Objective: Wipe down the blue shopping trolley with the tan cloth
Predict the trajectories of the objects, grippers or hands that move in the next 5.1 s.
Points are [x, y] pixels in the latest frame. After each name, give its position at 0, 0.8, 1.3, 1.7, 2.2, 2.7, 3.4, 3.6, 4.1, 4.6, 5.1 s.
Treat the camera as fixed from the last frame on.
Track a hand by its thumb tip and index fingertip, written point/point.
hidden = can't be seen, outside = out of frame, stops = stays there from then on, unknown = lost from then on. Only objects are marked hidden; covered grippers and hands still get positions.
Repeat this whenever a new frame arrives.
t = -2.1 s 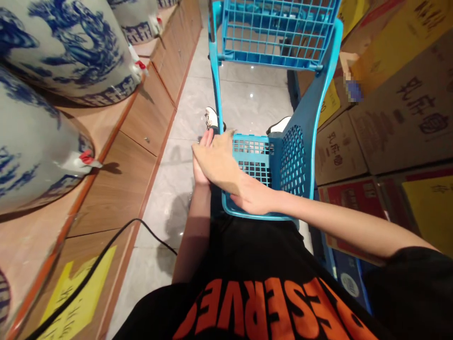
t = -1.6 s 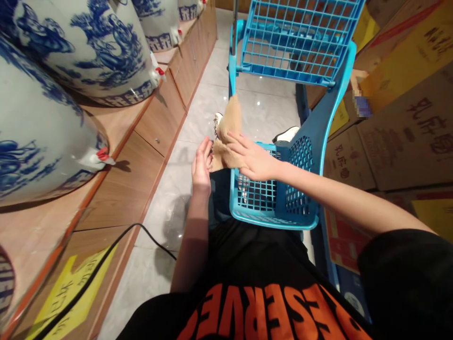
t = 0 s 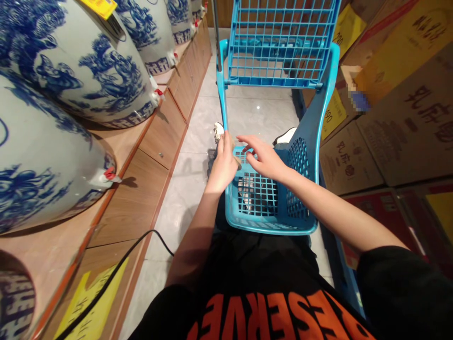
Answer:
tan cloth: [233, 154] [228, 142] [226, 128] [226, 130] [229, 141] [225, 123] [221, 97] [221, 108] [246, 183] [235, 143] [236, 172]
left hand: [231, 159]/[229, 130] [229, 153]/[225, 122] [229, 135]/[218, 112] [231, 145]/[221, 117] [234, 156]/[221, 128] [231, 139]/[216, 115] [225, 109]/[208, 74] [228, 118]/[226, 85] [242, 178]/[255, 152] unknown
right hand: [247, 156]/[232, 139] [237, 162]/[223, 144] [230, 130]/[221, 125] [229, 144]/[221, 138] [231, 147]/[219, 147] [228, 126]/[217, 122] [246, 123]/[235, 123] [252, 115]/[241, 116] [257, 110]/[248, 117] [234, 138]/[235, 142] [232, 171]/[228, 149]

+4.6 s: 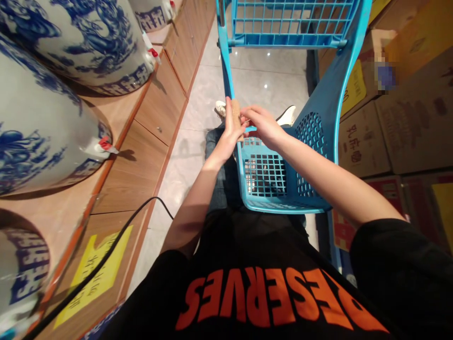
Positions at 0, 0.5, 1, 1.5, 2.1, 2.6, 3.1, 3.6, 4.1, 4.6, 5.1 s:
blue shopping trolley: [263, 132] [260, 133] [258, 134] [256, 135] [250, 127] [246, 117] [247, 117] [248, 116] [250, 117] [248, 112] [250, 106]
tan cloth: [236, 115] [236, 149] [236, 150] [235, 167] [217, 164] [219, 160] [225, 177] [235, 178] [254, 176] [269, 173] [265, 164]
right hand: [236, 109]/[236, 115] [231, 147]/[229, 123] [229, 144]/[230, 125] [227, 168]/[238, 140] [219, 160]/[220, 134] [221, 153]/[224, 129] [231, 168]/[229, 156] [242, 173]/[242, 164] [254, 177]/[255, 167] [281, 158]/[279, 163] [277, 145]/[276, 157]

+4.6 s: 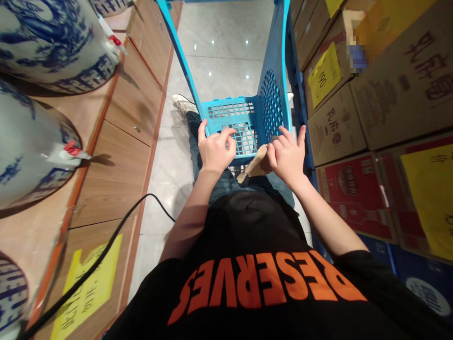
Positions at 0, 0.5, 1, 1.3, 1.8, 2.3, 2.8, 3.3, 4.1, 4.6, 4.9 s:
blue shopping trolley: [228, 101] [230, 95] [233, 94] [230, 96] [238, 97] [238, 89] [236, 77] [241, 72] [244, 72] [250, 74] [253, 78]
tan cloth: [256, 162] [252, 154] [261, 152] [254, 157] [251, 170] [264, 158] [276, 133] [278, 120] [287, 65] [293, 68] [298, 91]
left hand: [228, 137]/[236, 134] [235, 129]/[242, 128] [235, 129]/[242, 127] [218, 133]/[228, 134] [209, 145]/[220, 146] [254, 157]/[245, 168] [264, 150]/[248, 162] [266, 154]/[251, 160] [260, 159]/[245, 163] [263, 156]/[246, 163] [259, 161]/[244, 166]
right hand: [266, 145]/[265, 152] [261, 134]/[262, 145] [275, 130]/[273, 140] [262, 139]/[265, 151] [255, 163]/[261, 172] [266, 155]/[270, 162] [278, 109]/[272, 123] [277, 93]/[270, 97] [281, 91]/[269, 111] [285, 95]/[277, 105] [285, 110]/[273, 114]

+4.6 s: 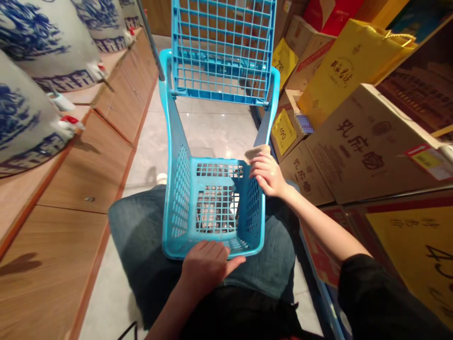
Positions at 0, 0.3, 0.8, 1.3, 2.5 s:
blue shopping trolley: [219, 161] [222, 164] [226, 168] [223, 166] [224, 145]
tan cloth: [258, 154] [267, 178] [261, 223] [257, 190] hidden
left hand: [242, 257]/[225, 259] [238, 255]/[223, 259] [256, 131]/[249, 142] [241, 154]/[232, 159] [241, 145]/[234, 152]
right hand: [255, 180]/[250, 183] [258, 199]/[247, 197] [252, 204]/[248, 206] [249, 181]/[254, 187] [259, 138]/[258, 149]

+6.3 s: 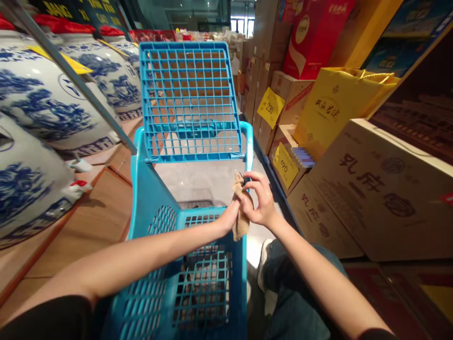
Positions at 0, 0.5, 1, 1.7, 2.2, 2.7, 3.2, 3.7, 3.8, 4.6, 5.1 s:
tan cloth: [240, 206] [242, 177] [247, 188] [245, 165] [250, 165] [249, 164] [246, 152] [239, 161] [241, 172] [246, 158] [249, 172]
left hand: [244, 193]/[249, 186] [247, 189]/[253, 181] [234, 180]/[243, 175] [234, 182]/[246, 172] [231, 176]/[247, 174] [219, 168]/[232, 168] [224, 175]/[235, 175] [226, 184]/[233, 184] [227, 186]/[232, 188] [231, 182]/[239, 168] [241, 204]/[246, 173]
right hand: [242, 201]/[239, 192] [251, 186]/[239, 174] [242, 178]/[234, 175] [246, 170]/[247, 153] [257, 157]/[256, 151] [259, 153]/[250, 153] [251, 156]/[246, 150] [246, 171]/[238, 169] [247, 177]/[238, 177] [249, 168]/[245, 162] [246, 177]/[243, 173]

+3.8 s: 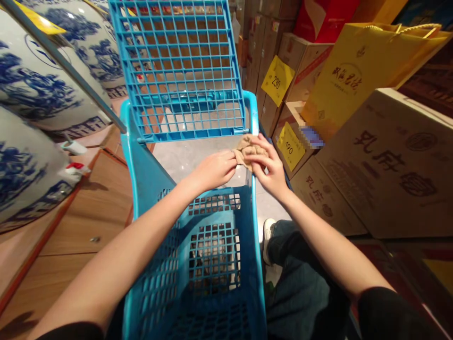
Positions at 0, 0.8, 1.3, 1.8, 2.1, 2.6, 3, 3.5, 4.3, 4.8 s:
blue shopping trolley: [213, 191] [213, 191] [213, 191] [213, 191] [213, 191] [213, 191] [210, 195] [209, 192] [196, 184] [195, 178]
tan cloth: [248, 151] [253, 135] [256, 151] [255, 130] [251, 143] [251, 168] [250, 174] [250, 176] [240, 190] [250, 181]
left hand: [232, 167]/[237, 169] [237, 161]/[245, 147] [248, 185]/[253, 152] [243, 181]/[252, 153] [240, 178]/[249, 154] [234, 170]/[250, 152] [237, 171]/[254, 156] [240, 168]/[252, 153] [224, 147]/[230, 133] [216, 131]/[218, 121]
right hand: [254, 157]/[244, 156] [257, 147]/[251, 140] [253, 156]/[250, 152] [253, 146]/[246, 143] [254, 154]/[245, 152] [253, 175]/[248, 181] [253, 178]/[247, 186] [252, 179]/[249, 187] [246, 196]/[237, 203] [256, 184]/[252, 191]

